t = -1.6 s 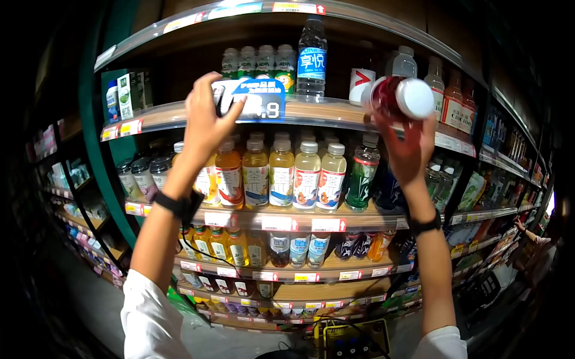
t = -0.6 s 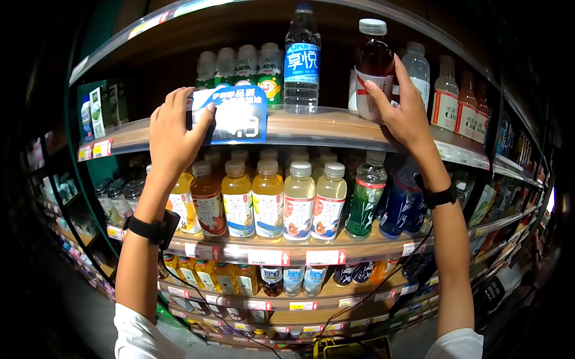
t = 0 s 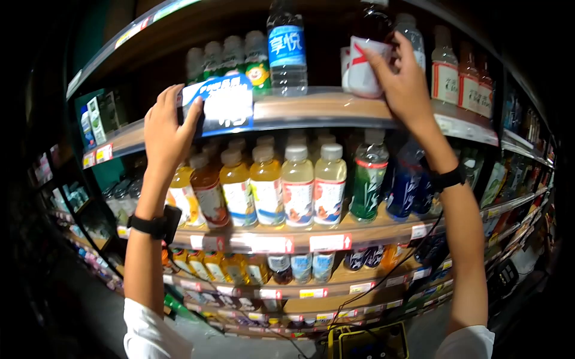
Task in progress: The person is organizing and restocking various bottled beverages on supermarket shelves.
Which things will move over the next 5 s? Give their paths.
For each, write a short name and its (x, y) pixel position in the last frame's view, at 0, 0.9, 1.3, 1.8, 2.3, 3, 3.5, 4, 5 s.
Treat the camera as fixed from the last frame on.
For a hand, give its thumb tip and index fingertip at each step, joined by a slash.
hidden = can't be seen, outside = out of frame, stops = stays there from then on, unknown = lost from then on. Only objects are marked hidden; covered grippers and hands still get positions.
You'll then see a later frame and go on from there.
cloudy white drink bottle with teal V label: (411, 41) (411, 41) (411, 41) (410, 56) (411, 50) (441, 176) (230, 335) (218, 352) outside
left hand: (197, 99)/(183, 83) (196, 101)/(179, 86) (195, 102)/(179, 85) (193, 103)/(178, 84) (194, 103)/(178, 84) (283, 280)/(239, 198) (231, 340)/(233, 318) (214, 355)/(215, 335) outside
right hand: (366, 50)/(386, 32) (358, 63)/(383, 36) (361, 70)/(380, 35) (394, 71)/(426, 41) (396, 73)/(423, 39) (366, 213)/(439, 148) outside/(249, 330) outside/(241, 351) outside

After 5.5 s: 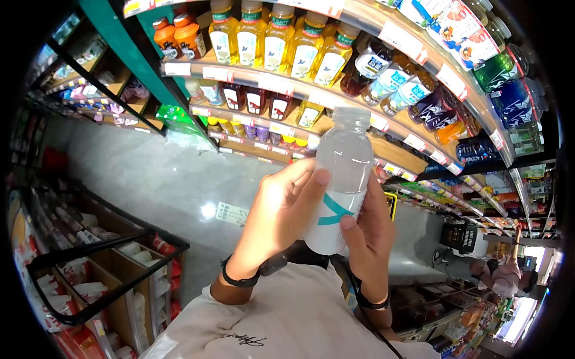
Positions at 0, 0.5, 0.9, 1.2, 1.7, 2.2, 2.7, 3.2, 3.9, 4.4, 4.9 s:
cloudy white drink bottle with teal V label: (339, 182) (434, 128) (457, 122) hidden hidden hidden hidden hidden hidden hidden hidden
left hand: (327, 173)/(332, 168) (432, 143)/(424, 113) (444, 132)/(431, 100) (432, 98)/(416, 82) (385, 53)/(372, 56) (382, 40)/(379, 53) (366, 44)/(364, 56) (361, 47)/(362, 58) (367, 47)/(366, 57) (388, 48)/(386, 61) (384, 47)/(383, 59)
right hand: (343, 213)/(367, 162) (420, 157)/(436, 111) (464, 153)/(475, 103) unknown

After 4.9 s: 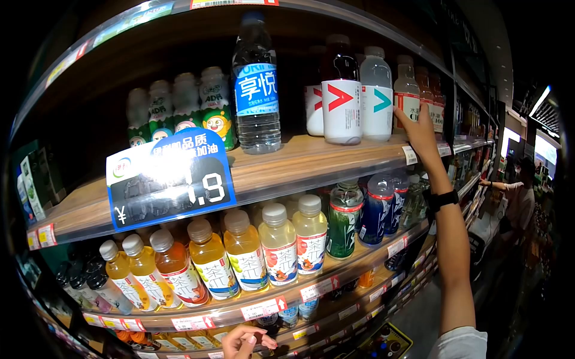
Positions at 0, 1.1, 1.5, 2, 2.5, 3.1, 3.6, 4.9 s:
pale lemon C100 bottle: (406, 92) (407, 92) (405, 91) (405, 92) (420, 98) (442, 119) (432, 231) (308, 311)
left hand: (250, 333)/(259, 330) (249, 327)/(258, 327) (250, 328)/(259, 328) (256, 327)/(262, 326) (265, 329)/(263, 322) (260, 338)/(267, 334) (273, 343)/(277, 337) (290, 349)/(269, 313)
right hand: (394, 106)/(410, 101) (395, 106)/(410, 100) (394, 107)/(409, 98) (393, 108)/(410, 93) (399, 109)/(425, 91) (410, 112)/(443, 106) (423, 226)/(426, 175) (296, 348)/(295, 303)

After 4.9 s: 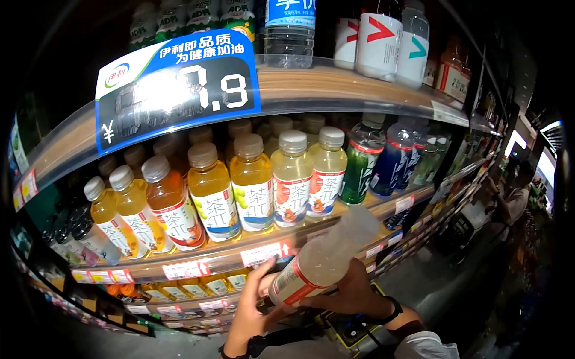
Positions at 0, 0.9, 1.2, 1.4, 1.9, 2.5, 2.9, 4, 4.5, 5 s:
pale lemon C100 bottle: (319, 260) (458, 66) (442, 57) (440, 54) (433, 54) stops
peach-orange C100 bottle: (450, 70) (450, 70) (450, 70) (450, 70) (450, 70) (450, 70) (450, 70) (457, 67) (463, 72) (468, 72)
left hand: (293, 303)/(272, 260) (225, 277)/(221, 255) (219, 274)/(215, 257) (214, 277)/(198, 264) (209, 281)/(194, 270) (213, 269)/(210, 261) (211, 266)/(209, 260) (227, 332)/(214, 322) outside/(245, 354) outside
right hand: (303, 304)/(306, 249) (438, 68)/(451, 64) (428, 67)/(444, 50) (426, 67)/(444, 47) (424, 63)/(431, 54) (427, 62)/(436, 55) (431, 63)/(443, 56) (441, 64)/(465, 61) (445, 64)/(468, 62) (448, 67)/(468, 58)

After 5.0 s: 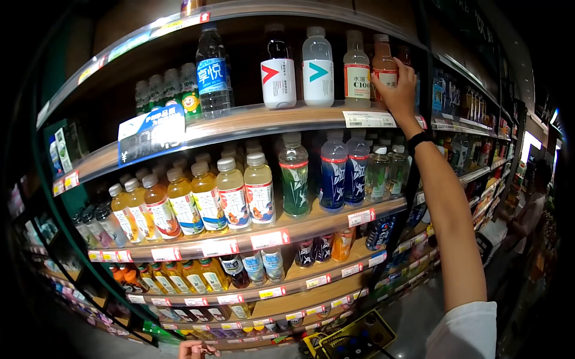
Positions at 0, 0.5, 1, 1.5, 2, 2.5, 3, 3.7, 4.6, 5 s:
peach-orange C100 bottle: (384, 69) (382, 67) (401, 71) (404, 74) (401, 88) (347, 215) outside outside outside (308, 311)
left hand: (196, 348)/(188, 339) (195, 349)/(192, 346) (188, 348)/(194, 346) outside outside outside/(217, 355) outside outside outside (287, 336)/(285, 320)
right hand: (374, 73)/(395, 55) (373, 76)/(389, 53) (382, 71)/(410, 60) (387, 67)/(418, 63) (382, 81)/(400, 79) (332, 212)/(345, 167) outside/(238, 358) outside outside/(254, 353) (303, 330)/(300, 301)

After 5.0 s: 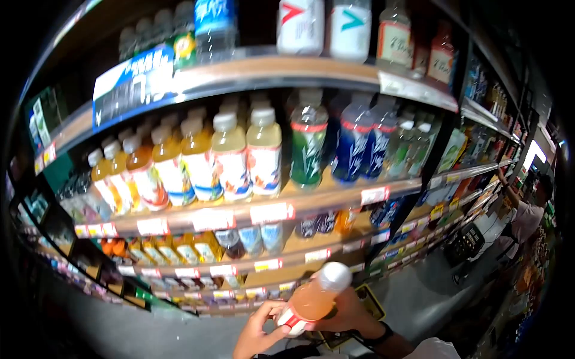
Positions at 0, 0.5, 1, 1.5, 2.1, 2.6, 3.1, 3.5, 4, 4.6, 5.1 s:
peach-orange C100 bottle: (312, 301) (463, 69) (430, 42) (421, 39) (419, 40) (421, 45) stops
left hand: (287, 325)/(284, 306) (270, 298)/(270, 287) (249, 302)/(251, 293) (250, 300)/(251, 292) (254, 300)/(254, 292) (262, 299)/(264, 295) (269, 304)/(270, 297) (265, 328)/(267, 323) (238, 340)/(240, 336) (236, 347)/(239, 341) (245, 344)/(248, 337)
right hand: (307, 325)/(305, 291) (440, 69)/(461, 52) (420, 41)/(430, 32) (412, 38)/(424, 25) (411, 50)/(435, 38) (417, 57)/(435, 51) (431, 57)/(451, 55) (433, 55)/(447, 67) (437, 54)/(455, 63) (436, 55)/(455, 62) (436, 55)/(452, 55)

